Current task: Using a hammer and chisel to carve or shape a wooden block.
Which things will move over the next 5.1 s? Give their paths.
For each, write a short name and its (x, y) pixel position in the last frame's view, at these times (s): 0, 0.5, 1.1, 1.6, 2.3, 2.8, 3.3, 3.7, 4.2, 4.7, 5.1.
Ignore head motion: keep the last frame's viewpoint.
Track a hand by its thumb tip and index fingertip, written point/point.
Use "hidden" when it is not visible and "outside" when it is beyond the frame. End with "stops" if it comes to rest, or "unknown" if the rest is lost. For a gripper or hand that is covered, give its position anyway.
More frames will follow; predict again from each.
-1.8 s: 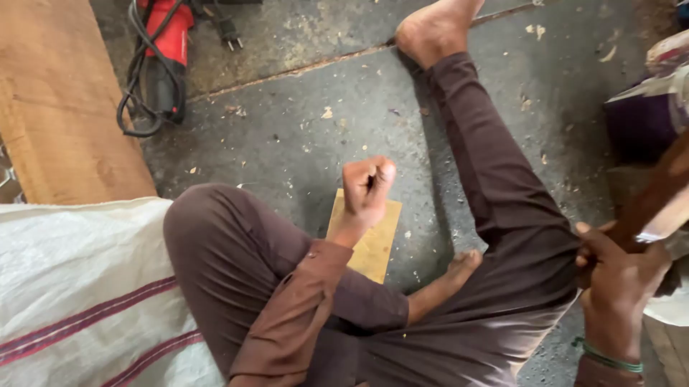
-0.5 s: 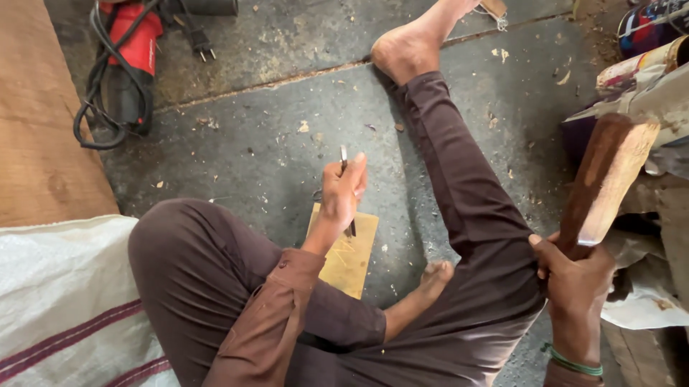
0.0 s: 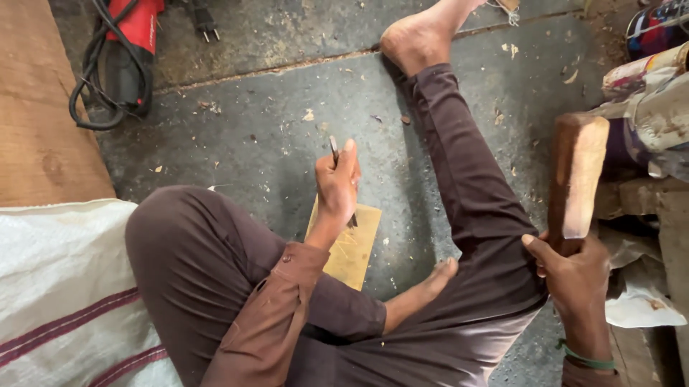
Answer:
wooden mallet: (575, 185) (548, 149) (371, 80) (413, 84) (403, 128) (480, 74) (470, 81) (388, 108) (403, 65) (462, 71) (406, 121)
thin metal chisel: (343, 181) (342, 181) (342, 181) (346, 184) (356, 189) (359, 184) (345, 179) (346, 182) (350, 180) (357, 179) (362, 182)
left hand: (349, 143)/(348, 176) (349, 149)/(346, 179) (356, 156)/(350, 181) (364, 161)/(350, 185) (374, 162)/(360, 184) (376, 161)/(364, 185) (330, 147)/(347, 172) (333, 148)/(348, 175) (344, 145)/(359, 173) (351, 145)/(363, 173) (356, 146)/(368, 172)
right hand: (529, 237)/(544, 241) (517, 218)/(526, 213) (410, 134)/(421, 107) (435, 132)/(459, 112) (468, 141)/(458, 117) (465, 132)/(477, 121) (470, 139)/(493, 134) (446, 125)/(443, 101) (431, 135)/(444, 115) (457, 147)/(476, 143) (456, 130)/(460, 127)

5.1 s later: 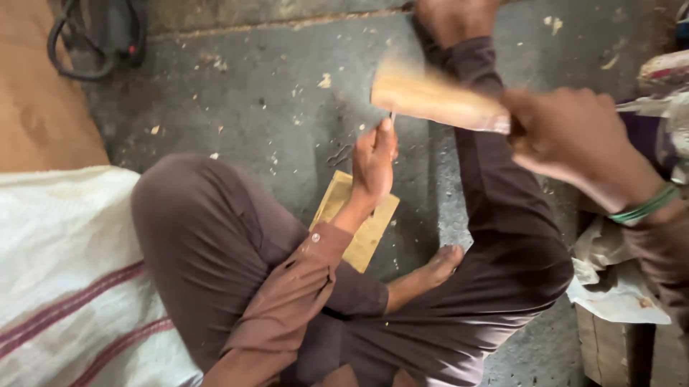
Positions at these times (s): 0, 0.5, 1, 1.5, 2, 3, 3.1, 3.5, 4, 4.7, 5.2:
wooden mallet: (444, 103) (538, 50) (536, 66) (454, 88) (470, 76) (454, 116) (493, 71) (509, 82) (530, 89) (470, 104) (534, 90)
thin metal chisel: (382, 163) (381, 151) (375, 156) (376, 160) (380, 163) (382, 170) (380, 170) (388, 162) (385, 168) (397, 166) (393, 172)
left hand: (384, 123)/(389, 152) (385, 118)/(388, 148) (379, 120)/(383, 149) (378, 125)/(383, 153) (382, 126)/(384, 154) (391, 129)/(391, 159) (386, 128)/(388, 159) (394, 129)/(394, 158) (401, 134)/(395, 151) (406, 134)/(399, 155) (408, 138)/(397, 162)
right hand: (498, 124)/(503, 122) (507, 145)/(527, 142) (508, 153)/(525, 150) (499, 154)/(518, 140) (493, 138)/(504, 130) (520, 153)/(519, 146) (509, 145)/(512, 140) (509, 149)/(509, 140) (515, 152)/(524, 150) (507, 161)/(510, 153) (511, 170)/(518, 164)

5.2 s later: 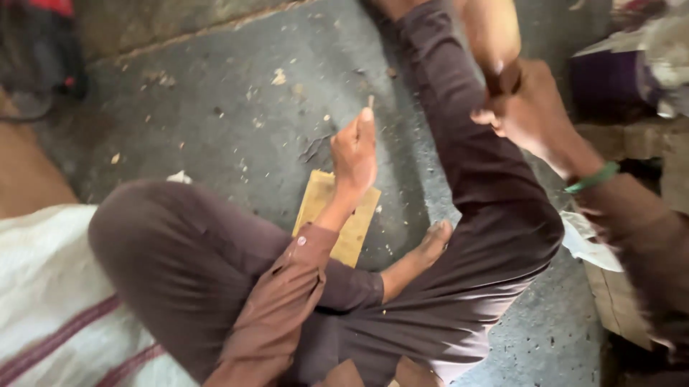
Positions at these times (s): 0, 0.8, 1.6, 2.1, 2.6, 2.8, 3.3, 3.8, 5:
wooden mallet: (490, 27) (480, 47) (420, 95) (534, 39) (541, 45) (533, 53) (564, 56) (549, 56) (450, 50)
thin metal chisel: (362, 151) (362, 152) (367, 158) (364, 151) (362, 147) (363, 151) (359, 147) (346, 146) (341, 150)
left hand: (368, 112)/(365, 138) (366, 109)/(365, 140) (377, 117)/(373, 138) (375, 116)/(372, 137) (372, 109)/(368, 136) (372, 112)/(368, 138) (368, 107)/(363, 129) (350, 107)/(350, 135) (343, 116)/(345, 139)
right hand: (483, 120)/(488, 113) (480, 134)/(507, 130) (508, 129)/(492, 119) (495, 123)/(503, 133) (514, 115)/(529, 114) (507, 131)/(523, 128) (515, 106)/(529, 115) (503, 105)/(518, 112) (455, 120)/(470, 109)

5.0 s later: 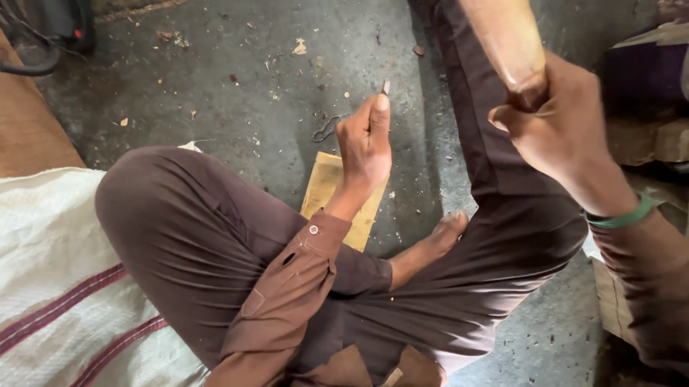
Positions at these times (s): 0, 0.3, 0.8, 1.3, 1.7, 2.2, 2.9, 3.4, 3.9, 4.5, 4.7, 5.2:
wooden mallet: (506, 38) (507, 25) (442, 79) (465, 55) (583, 49) (592, 55) (470, 101) (608, 63) (614, 72) (483, 114) (507, 83) (567, 77)
thin metal chisel: (372, 134) (373, 135) (374, 139) (379, 138) (380, 135) (383, 143) (388, 150) (391, 146) (390, 143) (394, 146) (396, 142) (400, 143)
left hand: (381, 97)/(377, 123) (383, 97)/(377, 126) (384, 101)/(381, 129) (390, 104)/(388, 126) (396, 101)/(386, 131) (400, 105)/(391, 129) (410, 108)/(399, 130) (412, 107)/(401, 127) (411, 110)/(400, 130) (420, 112)/(408, 129) (420, 112)/(407, 130) (432, 117)/(414, 136)
right hand: (498, 114)/(517, 104) (503, 113)/(522, 111) (521, 117)/(509, 93) (505, 127)/(520, 122) (546, 119)/(563, 129) (528, 124)/(540, 143) (524, 141)/(536, 137) (561, 150)/(581, 153) (555, 136)/(574, 146) (540, 180)/(546, 159) (531, 171)/(541, 161) (540, 183)/(547, 164)

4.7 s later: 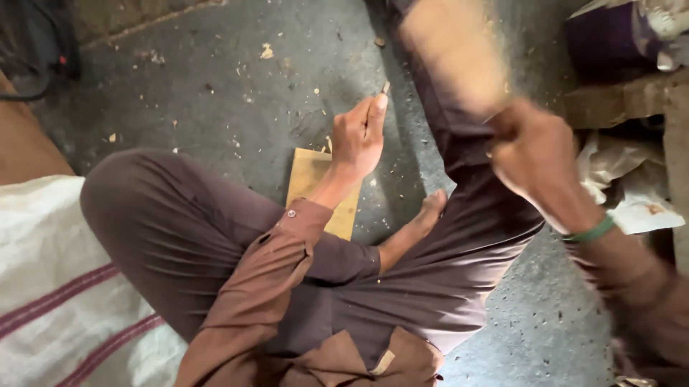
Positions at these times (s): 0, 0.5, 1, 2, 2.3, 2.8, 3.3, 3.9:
wooden mallet: (458, 59) (511, 44) (464, 118) (545, 115) (533, 126) (499, 134) (527, 69) (399, 68)
thin metal chisel: (365, 131) (369, 132) (370, 136) (378, 147) (376, 142) (325, 124) (330, 122) (332, 126)
left hand: (381, 99)/(374, 119) (394, 103)/(382, 124) (400, 107)/(380, 128) (410, 126)/(395, 135) (408, 123)/(382, 139) (332, 78)/(333, 111) (337, 76)/(333, 103) (347, 82)/(342, 110)
right hand: (495, 138)/(503, 128) (506, 149)/(510, 130) (508, 190)/(523, 170) (474, 207)/(489, 198) (477, 217)/(493, 208) (469, 214)/(484, 208) (478, 165)/(494, 155) (466, 116)/(465, 97)

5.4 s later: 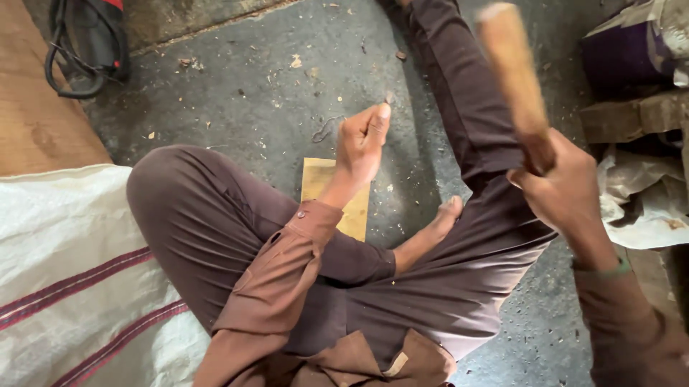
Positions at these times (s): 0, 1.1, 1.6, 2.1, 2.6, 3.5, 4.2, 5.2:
wooden mallet: (518, 88) (632, 109) (617, 118) (609, 141) (622, 137) (468, 31) (420, 30) (374, 57)
thin metal chisel: (368, 145) (357, 152) (355, 129) (350, 122) (339, 128) (334, 130) (339, 128) (345, 125)
left hand: (386, 109)/(376, 134) (372, 110)/(362, 138) (374, 97)/(362, 127) (368, 96)/(357, 128) (357, 96)/(347, 131) (339, 93)/(339, 124) (345, 87)/(342, 121) (354, 91)/(349, 118)
right hand: (510, 173)/(530, 153) (538, 191)/(555, 191) (545, 175)/(563, 179) (560, 165)/(578, 167) (564, 168)/(581, 170) (461, 103)/(482, 73) (443, 95)/(466, 68) (452, 80)/(462, 69)

